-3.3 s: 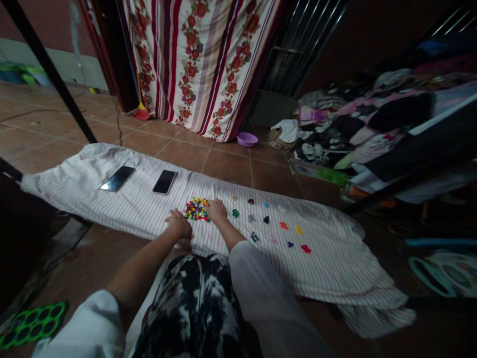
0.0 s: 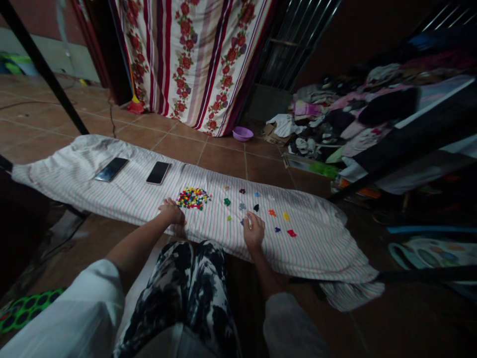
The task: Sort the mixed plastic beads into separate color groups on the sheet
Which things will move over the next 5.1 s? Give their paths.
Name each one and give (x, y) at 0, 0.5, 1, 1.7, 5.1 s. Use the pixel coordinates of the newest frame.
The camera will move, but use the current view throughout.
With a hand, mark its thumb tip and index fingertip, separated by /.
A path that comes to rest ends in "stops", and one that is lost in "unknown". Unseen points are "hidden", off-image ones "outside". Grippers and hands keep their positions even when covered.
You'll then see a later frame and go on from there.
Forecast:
dark gray bead: hidden hidden hidden (197, 193) (244, 221)
right hand: (246, 218)/(245, 213) (212, 200)/(207, 199) (206, 194)/(202, 194) (201, 194)/(198, 195) (243, 223)/(242, 219)

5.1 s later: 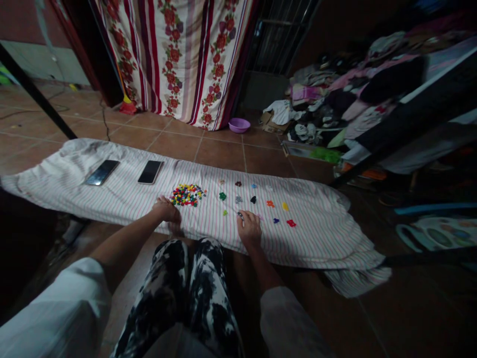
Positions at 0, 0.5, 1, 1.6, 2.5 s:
right hand: (240, 216)/(239, 212) (240, 216)/(238, 211) (241, 216)/(239, 211) (244, 212)/(244, 206) (188, 193)/(187, 196)

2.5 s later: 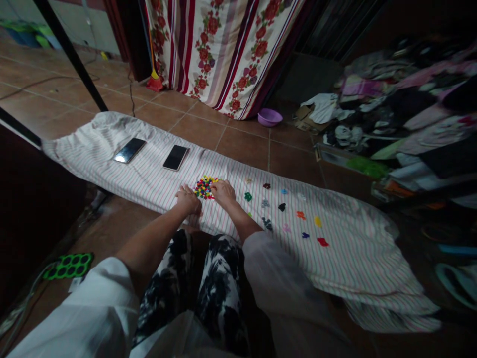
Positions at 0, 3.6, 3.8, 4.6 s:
dark gray bead: (211, 186) (273, 226) (270, 224) hidden
right hand: (213, 187)/(211, 189) (272, 231)/(270, 224) (274, 231)/(272, 224) (233, 206)/(229, 203)

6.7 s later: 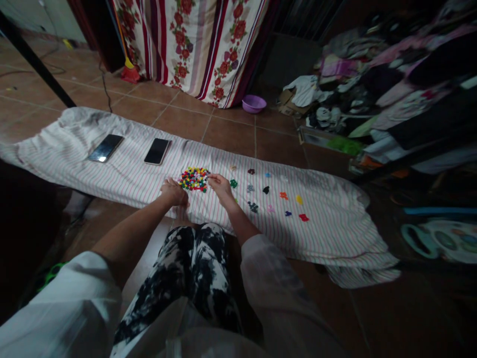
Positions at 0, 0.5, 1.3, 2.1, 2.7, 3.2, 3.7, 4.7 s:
dark gray bead: (208, 177) (225, 188) (250, 204) hidden hidden hidden hidden hidden
black bead: hidden hidden hidden hidden hidden (206, 177) (208, 176) (251, 202)

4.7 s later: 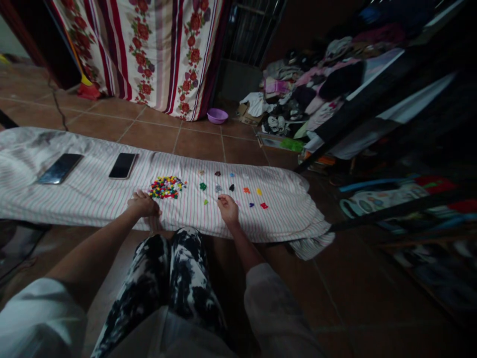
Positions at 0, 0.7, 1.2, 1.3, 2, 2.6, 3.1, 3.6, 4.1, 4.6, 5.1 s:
black bead: (218, 199) (239, 197) (236, 189) (235, 189) hidden hidden hidden hidden hidden hidden hidden
right hand: (219, 201)/(218, 198) (241, 200)/(239, 197) (238, 191)/(237, 188) (237, 190)/(236, 188) (242, 191)/(238, 189) (238, 205)/(240, 201) (237, 203)/(235, 201) (237, 203)/(235, 199) (228, 195)/(225, 191) (183, 183)/(179, 184) (180, 180)/(180, 182)

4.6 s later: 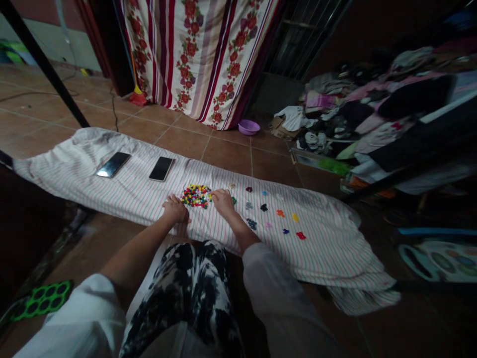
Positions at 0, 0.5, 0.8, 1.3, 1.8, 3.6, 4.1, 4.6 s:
pink bead: hidden hidden hidden hidden (210, 202) (271, 230) (270, 228) hidden
right hand: (214, 195)/(209, 195) (210, 191)/(209, 193) (210, 189)/(209, 192) (210, 196)/(209, 198) (212, 205)/(207, 202) (274, 233)/(272, 226) (273, 232)/(271, 225) (248, 214)/(243, 210)

